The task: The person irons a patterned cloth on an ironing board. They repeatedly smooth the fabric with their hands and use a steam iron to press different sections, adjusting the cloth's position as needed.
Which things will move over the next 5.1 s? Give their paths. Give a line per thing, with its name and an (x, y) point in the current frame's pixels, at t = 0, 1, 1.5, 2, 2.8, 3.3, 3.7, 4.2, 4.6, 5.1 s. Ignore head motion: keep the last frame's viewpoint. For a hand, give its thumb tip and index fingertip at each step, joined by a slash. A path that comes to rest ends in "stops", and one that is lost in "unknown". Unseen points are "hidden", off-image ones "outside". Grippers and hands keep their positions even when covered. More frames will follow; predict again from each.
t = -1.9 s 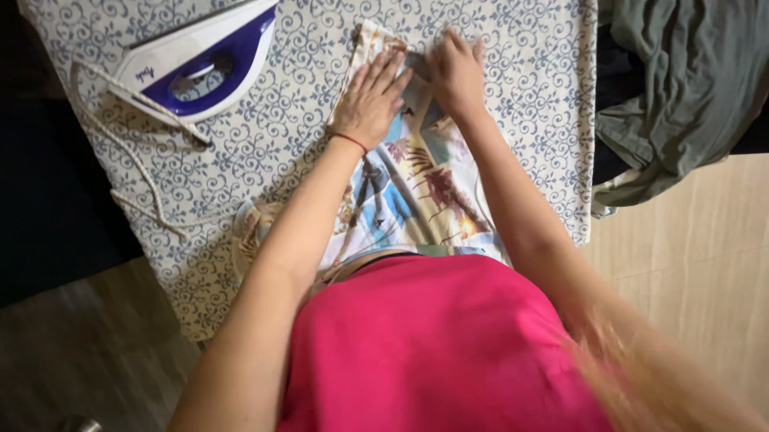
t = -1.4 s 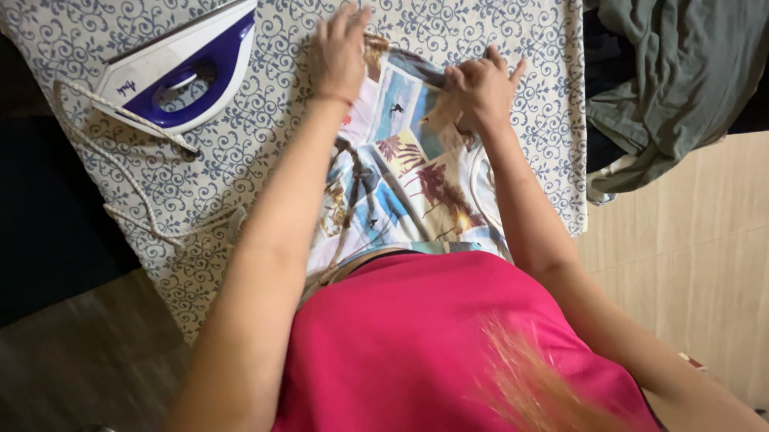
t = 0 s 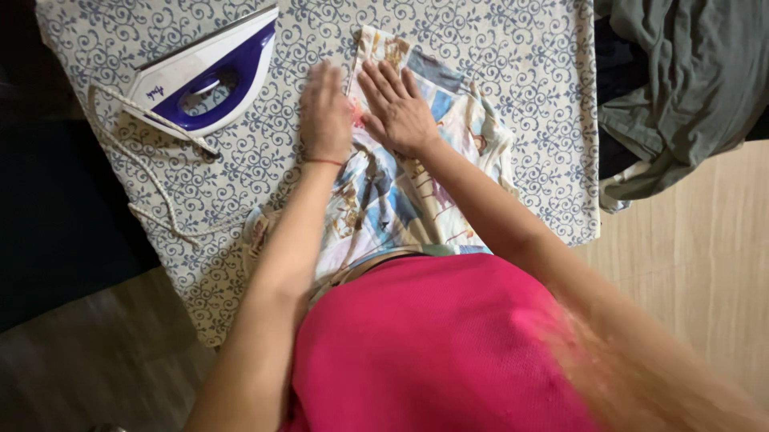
purple and white steam iron: (207, 80) (252, 57) (410, 111) (430, 90) (439, 80) (410, 97) (443, 73) (415, 96) (442, 76) (363, 75)
beach photo print T-shirt: (390, 192) (394, 192) (406, 200) (409, 189) (415, 188) (412, 187) (416, 188) (409, 187) (413, 190) (408, 181)
left hand: (338, 90)/(334, 59) (280, 73)/(258, 29) (431, 112)/(437, 83) (447, 86)/(457, 56) (459, 75)/(465, 43) (427, 101)/(435, 75) (464, 73)/(473, 40) (430, 98)/(440, 70) (462, 72)/(471, 40) (379, 62)/(369, 25)
right hand: (362, 115)/(363, 72) (457, 81)/(479, 53) (491, 103)/(496, 100) (498, 92)/(503, 90) (489, 78)/(496, 75) (494, 74)/(499, 76) (494, 74)/(498, 74) (493, 70)/(498, 70) (491, 74)/(496, 75) (447, 89)/(439, 82)

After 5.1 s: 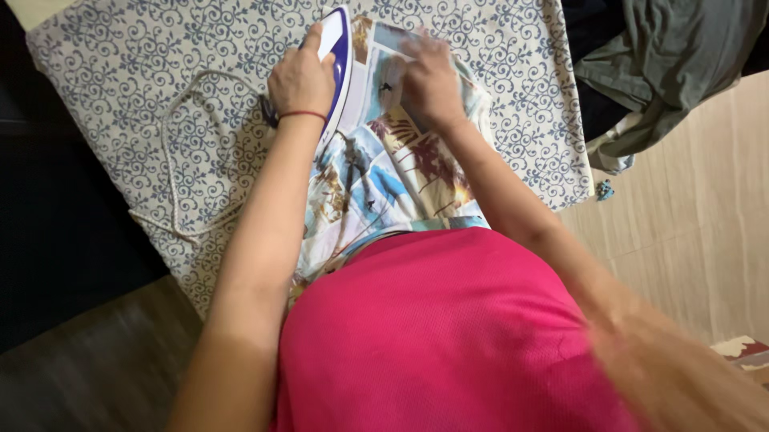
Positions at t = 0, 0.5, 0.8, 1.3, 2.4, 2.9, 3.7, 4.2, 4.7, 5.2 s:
purple and white steam iron: (318, 74) (329, 59) (331, 48) (354, 78) (370, 85) (391, 81) (336, 76) (351, 84) (373, 88) (376, 75)
left hand: (333, 58)/(317, 23) (341, 40)/(322, 5) (343, 24)/outside (369, 70)/(368, 38) (384, 85)/(390, 57) (409, 74)/(411, 44) (346, 66)/(343, 31) (364, 86)/(368, 57) (385, 88)/(391, 57) (397, 73)/(398, 40)
right hand: (412, 76)/(404, 70) (390, 94)/(386, 60) (405, 65)/(413, 30) (423, 65)/(428, 30) (470, 71)/(479, 69) (472, 73)/(479, 71) (450, 101)/(449, 98) (380, 315)/(378, 302) (407, 293)/(409, 288) (456, 112)/(453, 81)

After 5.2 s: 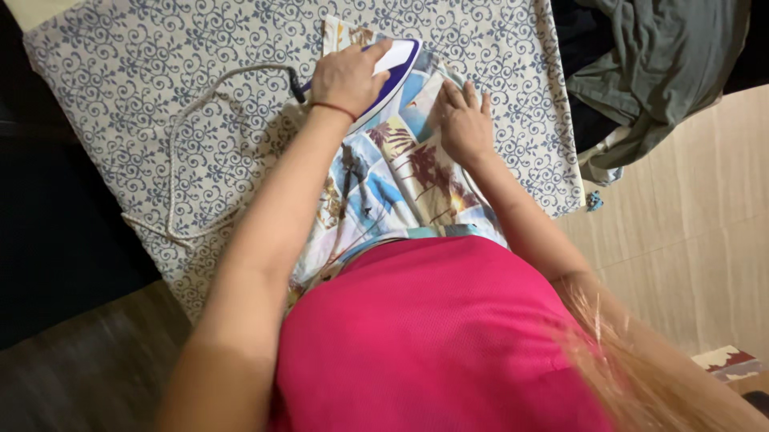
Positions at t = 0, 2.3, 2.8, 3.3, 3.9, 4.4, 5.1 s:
purple and white steam iron: (368, 83) (135, 124) (135, 124) (135, 124) (138, 87) (62, 86) (54, 116)
beach photo print T-shirt: (387, 184) (350, 138) (342, 149) (355, 174) (346, 152) (343, 131) (341, 133)
right hand: (445, 119)/(442, 90) outside (490, 168)/(506, 166) (527, 169)/(540, 167) (366, 35)/(363, 34) (362, 7)/(365, 2) unknown

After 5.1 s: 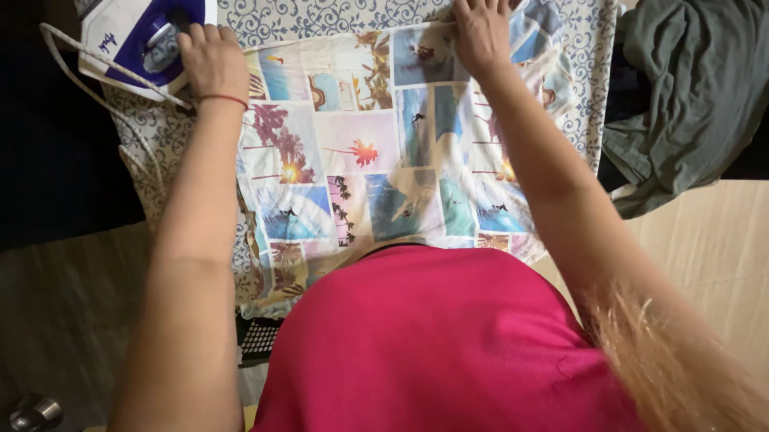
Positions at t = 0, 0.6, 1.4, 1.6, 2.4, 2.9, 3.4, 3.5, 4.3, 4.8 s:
left hand: (229, 39)/(223, 37) (319, 121)/(304, 81) (250, 62)/(260, 53) (250, 51)/(249, 40) (237, 35)/(230, 22) (295, 141)/(276, 109) (183, 221)/(184, 212) (169, 223)/(171, 214) (295, 103)/(263, 70) (239, 66)/(232, 44)

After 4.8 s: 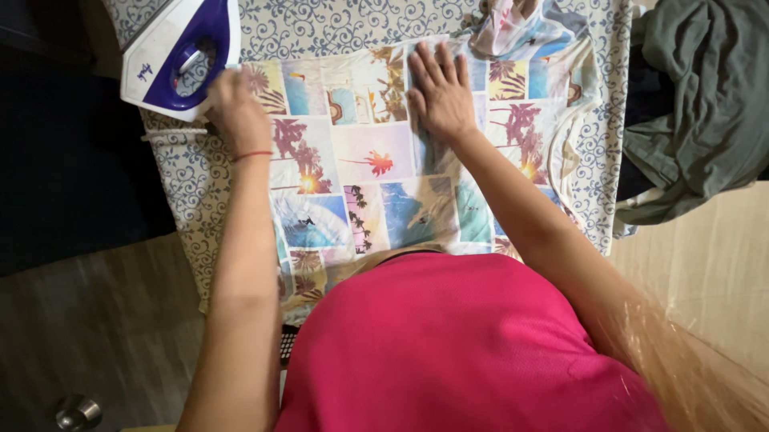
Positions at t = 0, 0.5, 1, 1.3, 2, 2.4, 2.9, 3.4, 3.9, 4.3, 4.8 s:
purple and white steam iron: (184, 60) (172, 37) (218, 162) (221, 181) (110, 121) (134, 82) (134, 98) (131, 99) (136, 118) (157, 129) (175, 133)
beach photo print T-shirt: (408, 161) (408, 161) (409, 155) (402, 161) (387, 151) (374, 146) (376, 146) (384, 151) (388, 164) (389, 161) (397, 157)
left hand: (248, 88)/(242, 69) (206, 68)/(192, 38) (245, 166)/(214, 140) (279, 190)/(254, 167) (234, 117)/(203, 85) (206, 85)/(178, 52) (241, 138)/(219, 109) (241, 135)/(220, 106) (236, 131)/(219, 102) (247, 130)/(238, 97) (252, 119)/(242, 87)
right hand: (408, 92)/(411, 55) (401, 122)/(403, 85) (351, 68)/(344, 57) (255, 87)/(260, 80) (249, 40)/(259, 40) (310, 50)/(309, 46) (270, 65)/(266, 55) (272, 59)/(271, 53) (280, 71)/(279, 62) (288, 63)/(293, 62) (325, 53)/(321, 55)

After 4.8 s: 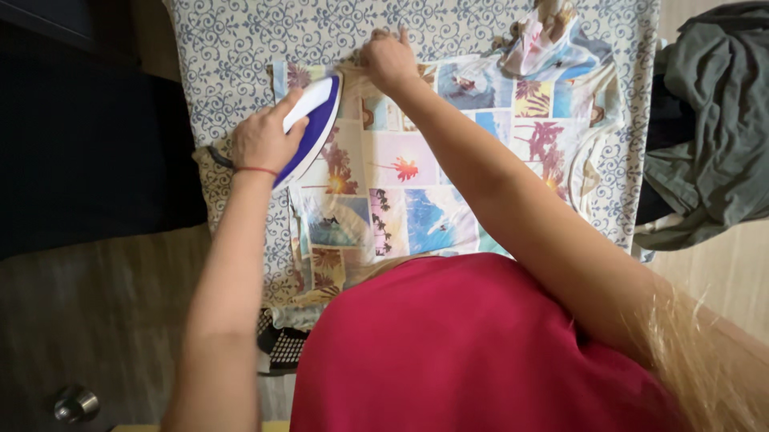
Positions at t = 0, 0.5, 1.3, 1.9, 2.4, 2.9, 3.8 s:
purple and white steam iron: (296, 130) (297, 132) (307, 118) (324, 127) (309, 106) (339, 97) (390, 100)
beach photo print T-shirt: (435, 168) (432, 169) (417, 151) (430, 165) stops
left hand: (302, 122)/(296, 90) (307, 130)/(308, 101) (324, 117)/(323, 90) (334, 129)/(334, 101) (322, 100)/(316, 72) (355, 95)/(350, 68) (408, 101)/(407, 72)
right hand: (371, 62)/(366, 63) (373, 55)/(373, 51) (392, 99)/(378, 72) (417, 80)/(413, 67) (459, 64)/(454, 56) (472, 67)/(484, 55) (497, 50)/(507, 48)

